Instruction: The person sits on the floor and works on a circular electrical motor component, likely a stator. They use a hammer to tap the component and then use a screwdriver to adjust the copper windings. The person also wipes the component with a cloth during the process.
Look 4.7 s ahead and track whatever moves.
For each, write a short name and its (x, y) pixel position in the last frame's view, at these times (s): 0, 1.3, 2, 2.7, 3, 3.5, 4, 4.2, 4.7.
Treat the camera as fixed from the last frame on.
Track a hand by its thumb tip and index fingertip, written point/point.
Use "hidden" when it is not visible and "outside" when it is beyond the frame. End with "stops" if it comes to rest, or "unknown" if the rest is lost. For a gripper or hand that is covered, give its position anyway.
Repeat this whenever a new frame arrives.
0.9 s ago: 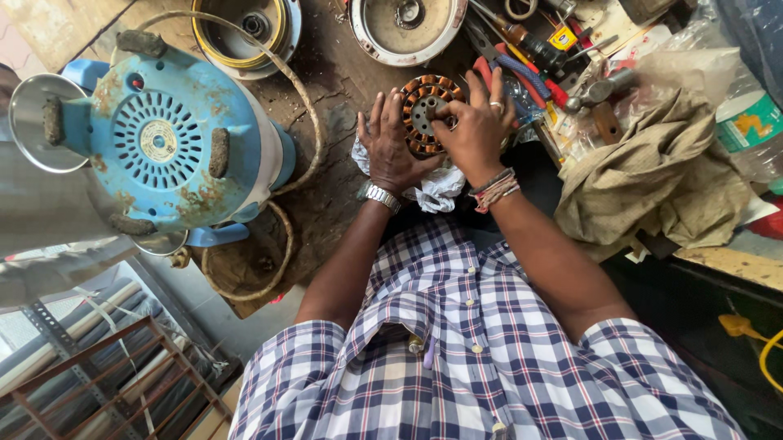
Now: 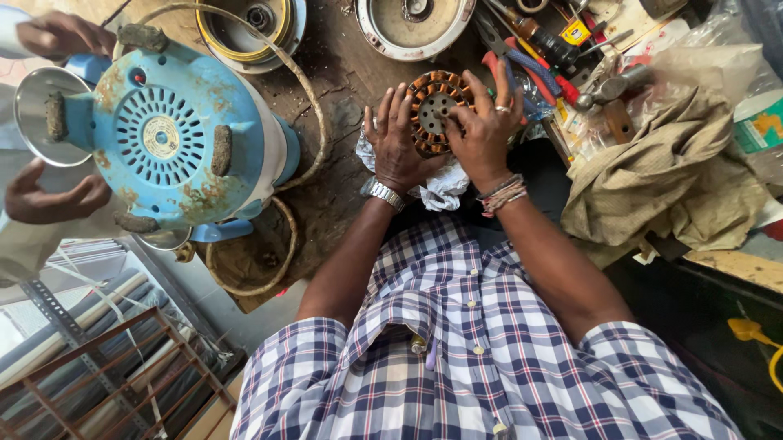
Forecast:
green-handled screwdriver: hidden (512, 84) (495, 107) (463, 114) (449, 117) (488, 76) (450, 113) (437, 125) (503, 73)
right hand: (441, 120)/(450, 119) (508, 87)/(523, 70) (492, 110)/(506, 82) (447, 136)/(451, 116) (442, 122)/(443, 99) (480, 72)/(490, 48) (439, 128)/(436, 109) (441, 126)/(435, 111) (513, 66)/(524, 51)

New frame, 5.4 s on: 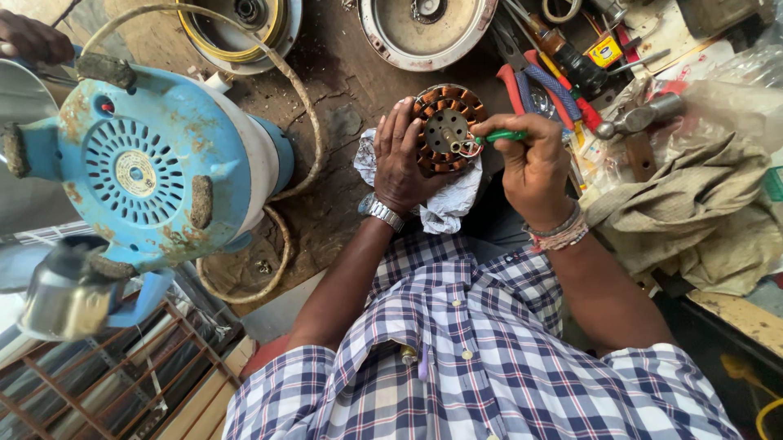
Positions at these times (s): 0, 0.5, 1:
round stator with copper windings: (448, 128) (444, 132) (471, 135)
green-handled screwdriver: (495, 137) (540, 85) (519, 117)
left hand: (460, 172)/(419, 118) (459, 176)/(411, 119) (488, 168)/(435, 131)
right hand: (498, 135)/(511, 121) (551, 96)/(572, 78) (534, 125)/(532, 121)

